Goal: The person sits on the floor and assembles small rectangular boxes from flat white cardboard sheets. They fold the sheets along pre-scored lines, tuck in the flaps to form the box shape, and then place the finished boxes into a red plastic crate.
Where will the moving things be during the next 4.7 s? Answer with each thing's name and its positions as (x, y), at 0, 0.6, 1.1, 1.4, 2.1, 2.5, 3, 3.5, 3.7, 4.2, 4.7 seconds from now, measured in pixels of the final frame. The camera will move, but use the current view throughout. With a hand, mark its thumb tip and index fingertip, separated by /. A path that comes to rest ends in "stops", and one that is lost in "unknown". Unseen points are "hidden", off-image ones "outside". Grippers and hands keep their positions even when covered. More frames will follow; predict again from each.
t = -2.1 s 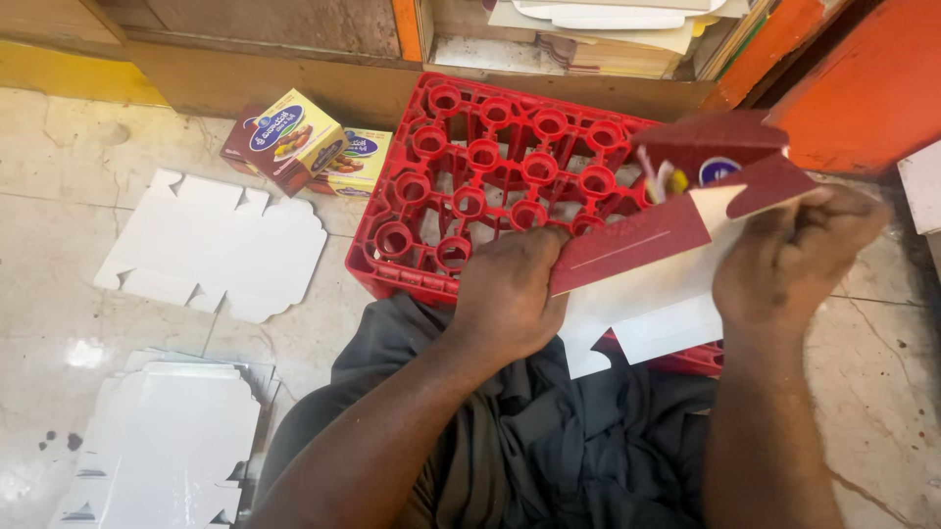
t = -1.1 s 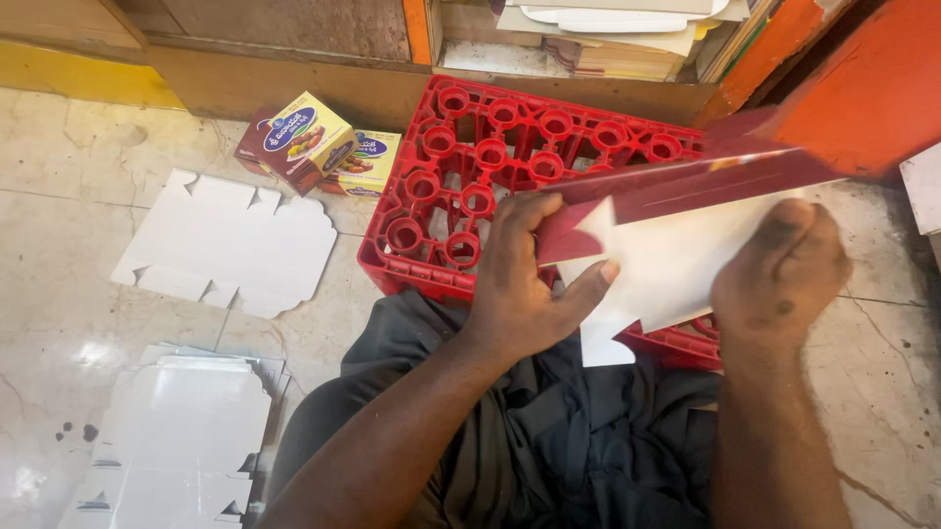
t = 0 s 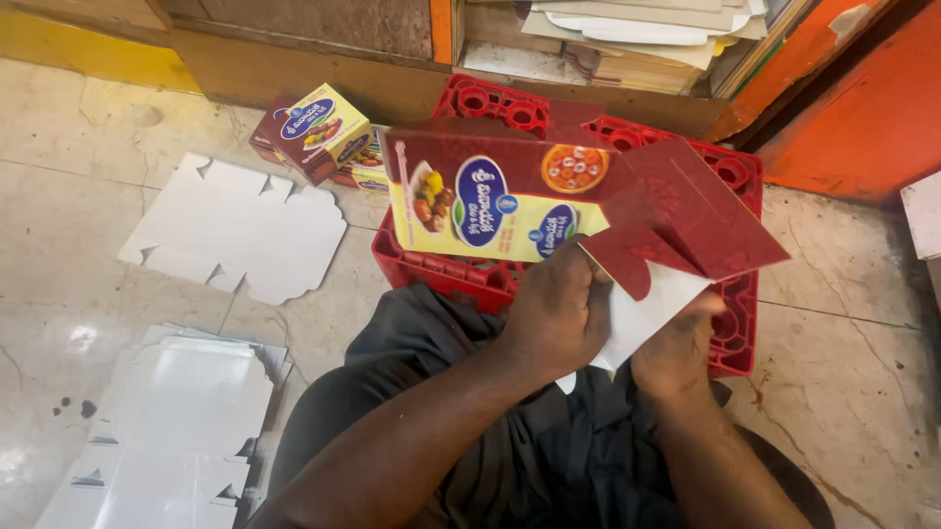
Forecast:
maroon and yellow printed cardboard box: (595, 220) (577, 238) (631, 234) (602, 245) (602, 189) (623, 205) (603, 235) (589, 242) (570, 264) (542, 290) (552, 307)
left hand: (605, 279)/(607, 259) (640, 290)/(618, 263) (558, 214)/(500, 152) (509, 195)/(465, 141) (607, 264)/(613, 226) (597, 291)/(627, 253) (577, 303)/(584, 294) (626, 354)/(646, 303) (566, 280)/(569, 224) (540, 227)/(529, 216) (574, 252)/(579, 249)
right hand: (713, 283)/(644, 243) (666, 262)/(665, 248) (640, 278)/(672, 224) (682, 349)/(661, 233) (680, 276)/(688, 268) (660, 285)/(669, 281) (668, 269)/(673, 257) (669, 247)/(709, 193) (661, 248)/(661, 232) (643, 254)/(645, 240) (640, 274)/(630, 261)

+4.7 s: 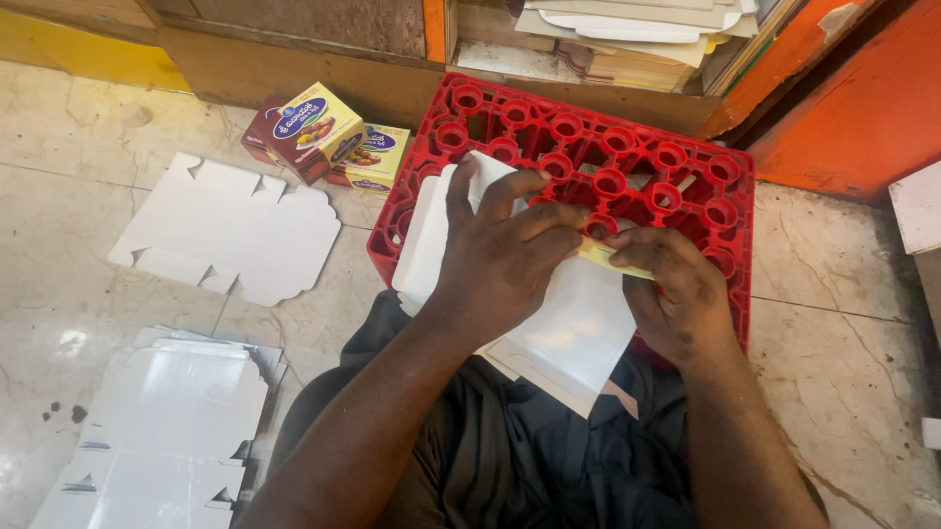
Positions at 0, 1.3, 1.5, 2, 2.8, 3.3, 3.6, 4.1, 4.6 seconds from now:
maroon and yellow printed cardboard box: (544, 301) (565, 342) (565, 342) (621, 167) (656, 193) (645, 206) (638, 217) (637, 220) (625, 213)
left hand: (565, 246)/(570, 243) (578, 265)/(579, 263) (583, 273)/(584, 266) (644, 318)/(631, 274) (581, 297)/(579, 283) (580, 285)/(574, 276) (582, 289)/(578, 265) (575, 300)/(581, 274) (577, 301)/(570, 287)
right hand: (631, 267)/(620, 255) (625, 284)/(625, 268) (625, 283)/(623, 272) (709, 241)/(706, 193) (666, 246)/(677, 219) (645, 262)/(677, 236) (627, 267)/(678, 239) (616, 285)/(666, 258) (599, 289)/(619, 266)

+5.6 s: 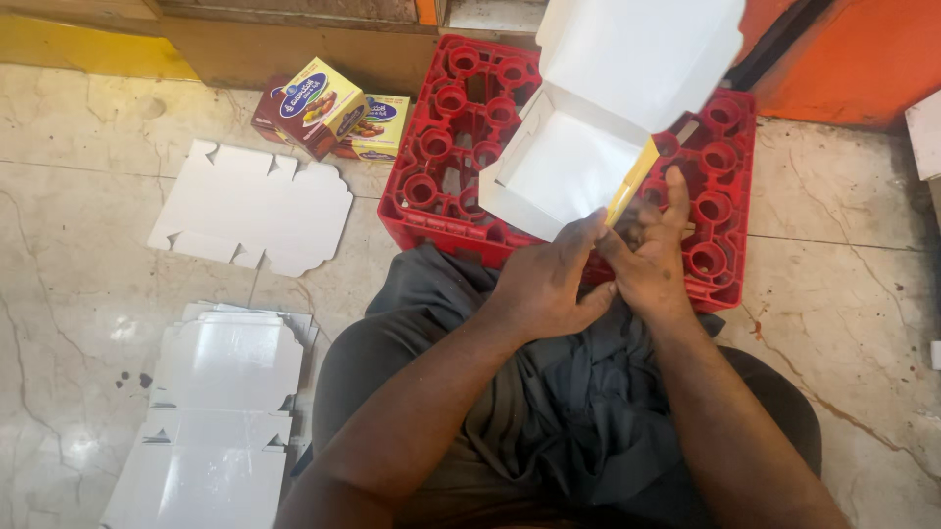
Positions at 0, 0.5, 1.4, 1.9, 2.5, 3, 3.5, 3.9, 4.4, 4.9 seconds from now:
maroon and yellow printed cardboard box: (588, 140) (617, 196) (560, 164) (570, 160) (575, 167) (574, 157) (561, 163) (562, 161) (568, 169) (600, 161)
left hand: (610, 291)/(597, 206) (526, 208)/(511, 176) (540, 222)/(513, 197) (553, 230)/(515, 194) (563, 246)/(530, 206) (563, 224)/(531, 200) (463, 164)/(448, 170) (501, 176)/(472, 173) (510, 183)/(476, 177) (571, 236)/(582, 191)
right hand: (603, 233)/(677, 178) (714, 224)/(662, 183) (601, 254)/(611, 244) (611, 247)/(623, 241) (589, 250)/(594, 235) (603, 242)/(610, 206) (603, 236)/(602, 220) (610, 237)/(643, 191) (582, 251)/(642, 196) (604, 240)/(666, 183)

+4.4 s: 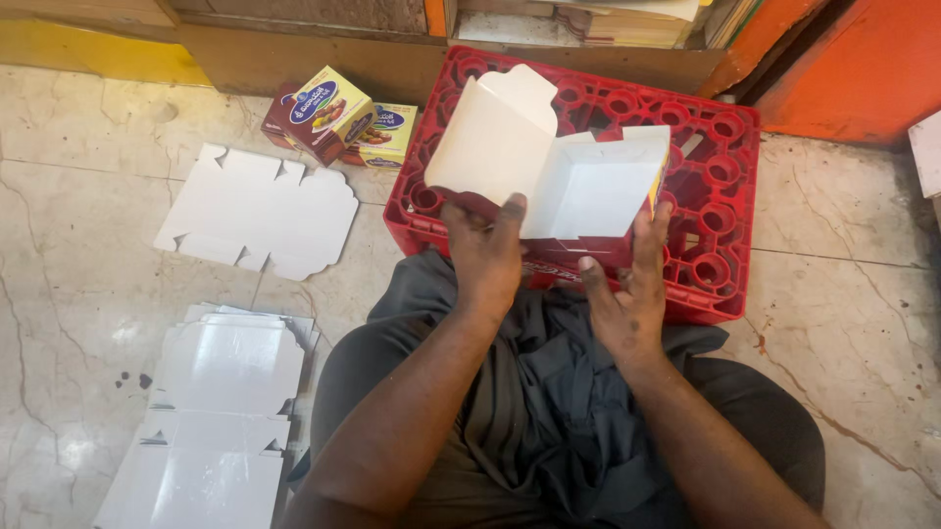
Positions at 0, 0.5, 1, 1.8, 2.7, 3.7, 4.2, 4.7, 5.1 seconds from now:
maroon and yellow printed cardboard box: (576, 184) (608, 176) (608, 184) (603, 213) (602, 205) (591, 193) (596, 206) (608, 233) (605, 240)
left hand: (519, 195)/(486, 189) (578, 249)/(589, 205) (596, 270)/(591, 214) (571, 246)/(563, 218) (585, 252)/(581, 236) (549, 223)/(539, 193) (549, 226)/(524, 217) (627, 237)/(583, 162) (602, 246)/(580, 171)
right hand: (588, 264)/(649, 212) (610, 254)/(672, 200) (612, 260)/(670, 199) (657, 232)/(671, 198) (650, 233)/(657, 214) (631, 241)/(685, 192) (663, 232)/(687, 204) (624, 282)/(647, 196) (627, 289)/(670, 213)

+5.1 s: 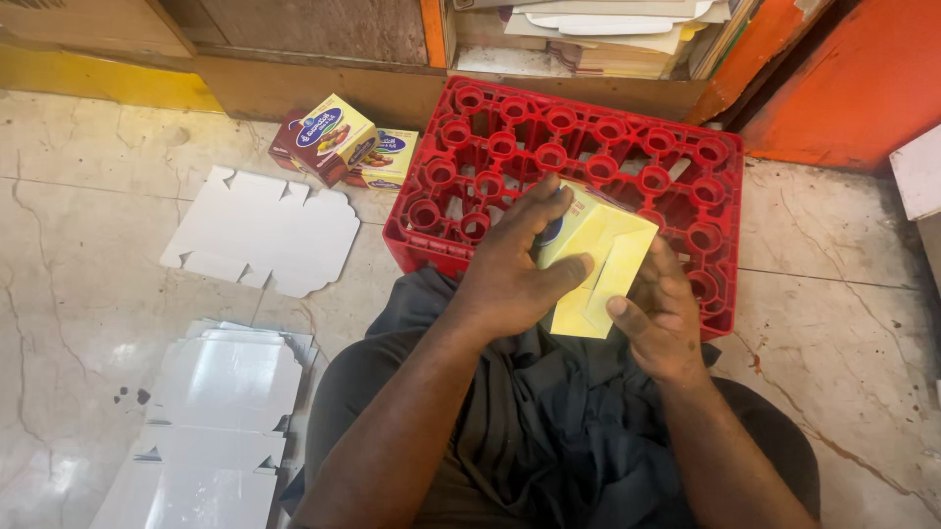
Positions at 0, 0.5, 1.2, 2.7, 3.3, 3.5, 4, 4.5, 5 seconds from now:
maroon and yellow printed cardboard box: (591, 257) (583, 229) (584, 221) (540, 194) (339, 174) (292, 174) (386, 120) (390, 137) (390, 137)
maroon and yellow printed cardboard box: (331, 138) (331, 138) (331, 138) (331, 138) (331, 138) (331, 138) (331, 138) (311, 130) (267, 130)
left hand: (587, 263)/(565, 193) (558, 237)/(539, 205) (555, 260)/(551, 219) (561, 265)/(527, 212) (324, 171)/(302, 187) (322, 171)/(278, 178) (407, 146)/(363, 131) (355, 148)/(326, 142) (341, 138)/(301, 126)
right hand: (614, 304)/(652, 231) (643, 251)/(663, 213) (619, 262)/(619, 230) (577, 294)/(579, 270) (572, 282)/(575, 265) stops

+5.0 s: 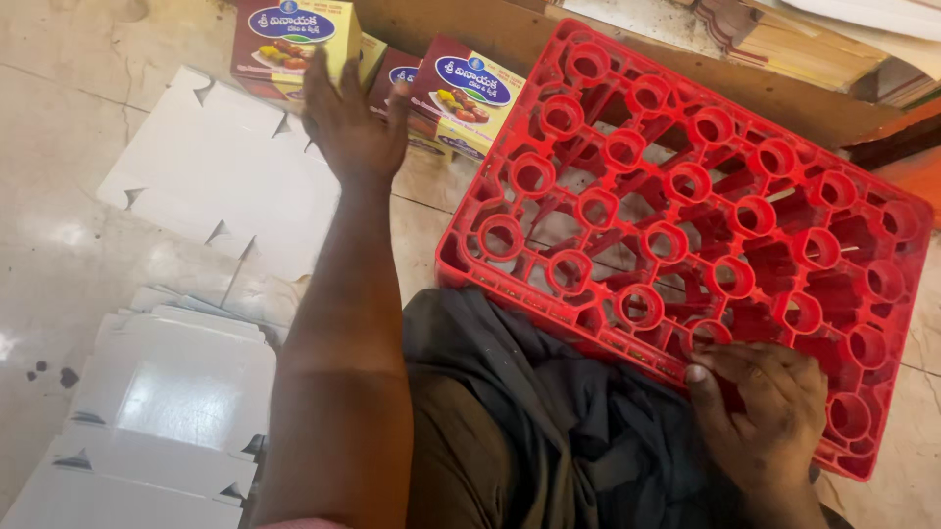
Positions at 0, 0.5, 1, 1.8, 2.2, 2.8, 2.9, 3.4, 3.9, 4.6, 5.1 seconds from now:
maroon and yellow printed cardboard box: (463, 96) (411, 76) (413, 85) stops
flat white die-cut cardboard sheet: (228, 172) (228, 172) (228, 172) (216, 183) (221, 201) (177, 100) (236, 95) (810, 264) (851, 291) (813, 271) (807, 257)
left hand: (403, 83)/(349, 53) (399, 121)/(366, 72) (355, 96)/(319, 68) (343, 187)/(341, 190) (342, 200)/(325, 196) (223, 143)/(226, 150) (322, 139)/(321, 151) (708, 430)/(705, 411) (662, 412)/(643, 386) (680, 378)/(652, 362) (681, 341)/(663, 321)
right hand: (693, 363)/(704, 353) (695, 362)/(707, 360) (693, 366)/(706, 362) (688, 373)/(704, 366) (690, 376)/(705, 370) (694, 384)/(708, 369) (697, 386)/(710, 372) (724, 405)/(741, 377) (702, 442)/(736, 396) (729, 395)/(734, 385) (673, 388)/(713, 349)

